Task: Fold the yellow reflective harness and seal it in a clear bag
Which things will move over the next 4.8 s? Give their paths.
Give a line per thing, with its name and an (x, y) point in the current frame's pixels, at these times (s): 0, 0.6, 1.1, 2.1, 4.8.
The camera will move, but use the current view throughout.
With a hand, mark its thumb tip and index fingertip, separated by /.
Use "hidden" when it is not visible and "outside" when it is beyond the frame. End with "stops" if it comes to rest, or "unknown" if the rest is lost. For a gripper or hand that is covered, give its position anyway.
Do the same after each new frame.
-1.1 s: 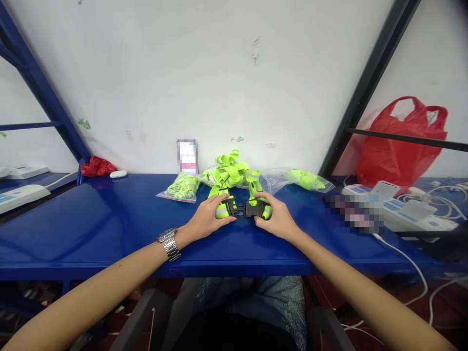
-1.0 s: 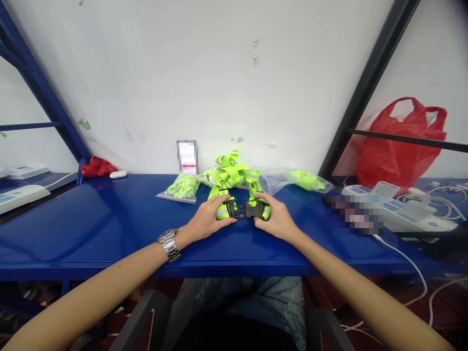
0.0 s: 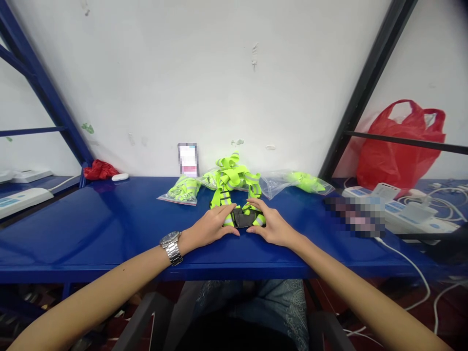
yellow reflective harness with black buckle: (236, 190) (235, 194) (236, 189) (237, 198) (258, 179)
left hand: (240, 234)/(240, 205) (231, 235)/(234, 210) (229, 217)/(236, 198) (217, 217)/(231, 208) (255, 168)/(248, 165)
right hand: (248, 229)/(246, 201) (268, 229)/(249, 207) (253, 218)/(252, 197) (265, 224)/(249, 208) (257, 168)/(258, 167)

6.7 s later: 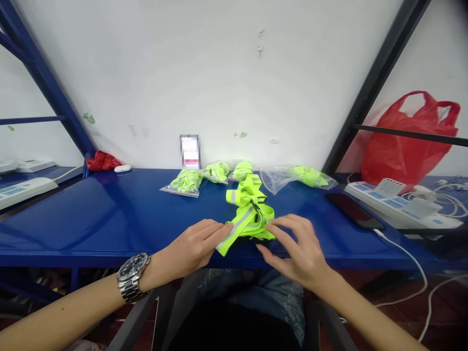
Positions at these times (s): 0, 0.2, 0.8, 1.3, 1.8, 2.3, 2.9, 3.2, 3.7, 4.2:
yellow reflective harness with black buckle: (248, 213) (249, 214) (267, 234) (254, 81) (240, 198) (241, 201) (241, 204) (239, 205) (236, 203) (237, 200)
left hand: (214, 239)/(241, 226) (217, 244)/(240, 233) (255, 200)/(244, 199) (248, 73)/(244, 73) (226, 231)/(230, 229) (223, 235)/(235, 225) (233, 230)/(235, 229) (234, 215)/(233, 213) (233, 235)/(231, 220) (231, 221)/(228, 217)
right hand: (266, 242)/(265, 229) (264, 248)/(259, 236) (273, 196)/(281, 197) (261, 57)/(267, 56) (255, 230)/(251, 231) (259, 233)/(253, 219) (254, 231)/(248, 226) (248, 214)/(260, 225) (247, 214)/(249, 217) (247, 218)/(247, 219)

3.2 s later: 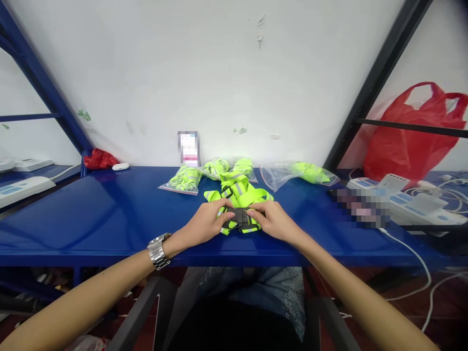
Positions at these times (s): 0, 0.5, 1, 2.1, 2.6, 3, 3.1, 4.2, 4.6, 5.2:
left hand: (233, 213)/(233, 211) (233, 233)/(230, 218) (230, 219)/(228, 215) (231, 224)/(231, 213) (232, 213)/(230, 218) (229, 205)/(229, 206) (230, 208)/(231, 209) (232, 189)/(229, 192) (233, 189)/(240, 179) (241, 207)/(242, 189)
right hand: (248, 212)/(260, 223) (247, 212)/(248, 215) (246, 216)/(247, 216) (251, 220)/(248, 204) (251, 213)/(261, 221) (244, 201)/(263, 210) (245, 201)/(260, 208) (240, 192)/(260, 194) (240, 192)/(253, 193) (240, 210)/(235, 191)

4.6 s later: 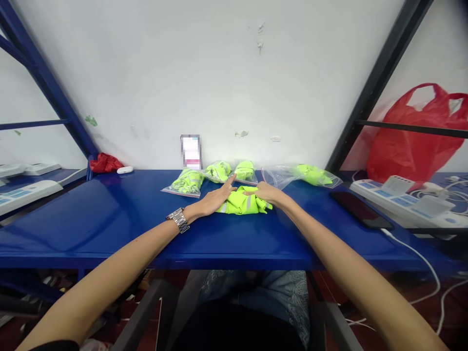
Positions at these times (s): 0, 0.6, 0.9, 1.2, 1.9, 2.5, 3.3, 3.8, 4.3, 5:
yellow reflective harness with black buckle: (244, 201) (241, 202) (241, 200) (240, 199) (242, 199) (244, 189) (247, 186) (239, 185) (242, 187) (246, 187)
left hand: (234, 191)/(241, 181) (242, 208)/(243, 191) (240, 207)/(241, 187) (241, 205)/(242, 183) (243, 210)/(240, 194) (238, 207)/(241, 182) (248, 180)/(245, 171) (250, 173)/(235, 164) (244, 168)/(248, 165) (250, 173)/(263, 179)
right hand: (241, 193)/(255, 194) (241, 212)/(236, 193) (243, 207)/(239, 188) (245, 196)/(237, 189) (246, 193)/(238, 190) (257, 176)/(249, 172) (260, 173)/(253, 165) (246, 177)/(249, 159) (228, 214)/(250, 163) (242, 207)/(253, 168)

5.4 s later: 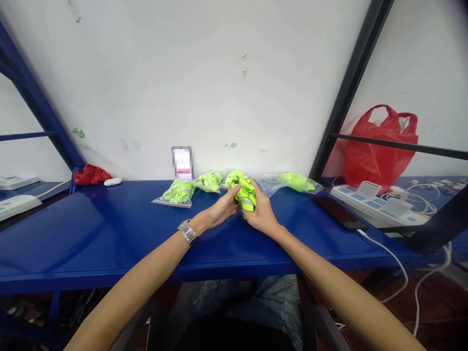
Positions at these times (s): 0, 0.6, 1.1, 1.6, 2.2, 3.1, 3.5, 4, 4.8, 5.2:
yellow reflective harness with black buckle: (244, 192) (283, 203) (274, 217) (262, 220) (263, 216) (256, 220) (249, 219) (247, 223) (244, 219) (244, 216)
empty clear plastic zip bag: (268, 184) (268, 184) (263, 186) (217, 181) (231, 204) (207, 204) (207, 204) (218, 202) (210, 204) (203, 191)
left hand: (241, 185)/(254, 193) (253, 183)/(262, 174) (254, 194)/(255, 197) (248, 199)/(239, 207) (239, 230)/(250, 190) (242, 239)/(246, 184) (241, 229)/(254, 189) (235, 209)/(231, 212) (230, 217)/(229, 221) (235, 206)/(230, 210)
right hand: (244, 208)/(247, 178) (285, 210)/(289, 197) (281, 224)/(271, 207) (265, 225)/(260, 212) (267, 221)/(262, 210) (258, 232)/(249, 213) (256, 231)/(244, 204) (261, 234)/(243, 207) (258, 226)/(239, 203) (251, 225)/(237, 202)

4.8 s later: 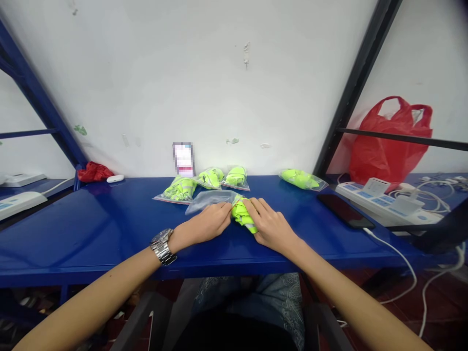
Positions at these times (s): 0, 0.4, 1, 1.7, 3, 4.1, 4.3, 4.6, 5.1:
yellow reflective harness with black buckle: (246, 215) (246, 213) (250, 210) (250, 208) (257, 204) (249, 208) (251, 206) (249, 208) (251, 210)
empty clear plastic zip bag: (211, 201) (203, 188) (205, 182) (212, 183) (230, 175) (221, 183) (216, 187) (203, 195) (199, 209)
left hand: (232, 214)/(230, 218) (236, 203)/(231, 206) (234, 212)/(243, 184) (235, 218)/(251, 189) (237, 207)/(235, 203) (229, 204)/(228, 207) (229, 207)/(228, 210) (233, 223)/(233, 228) (237, 221)/(229, 208)
right hand: (260, 223)/(241, 200) (253, 222)/(239, 199) (258, 218)/(249, 205) (250, 213)/(251, 207) (267, 211)/(255, 198) (259, 211)/(248, 202) (259, 211)/(252, 201) (256, 214)/(256, 206) (259, 220)/(256, 216)

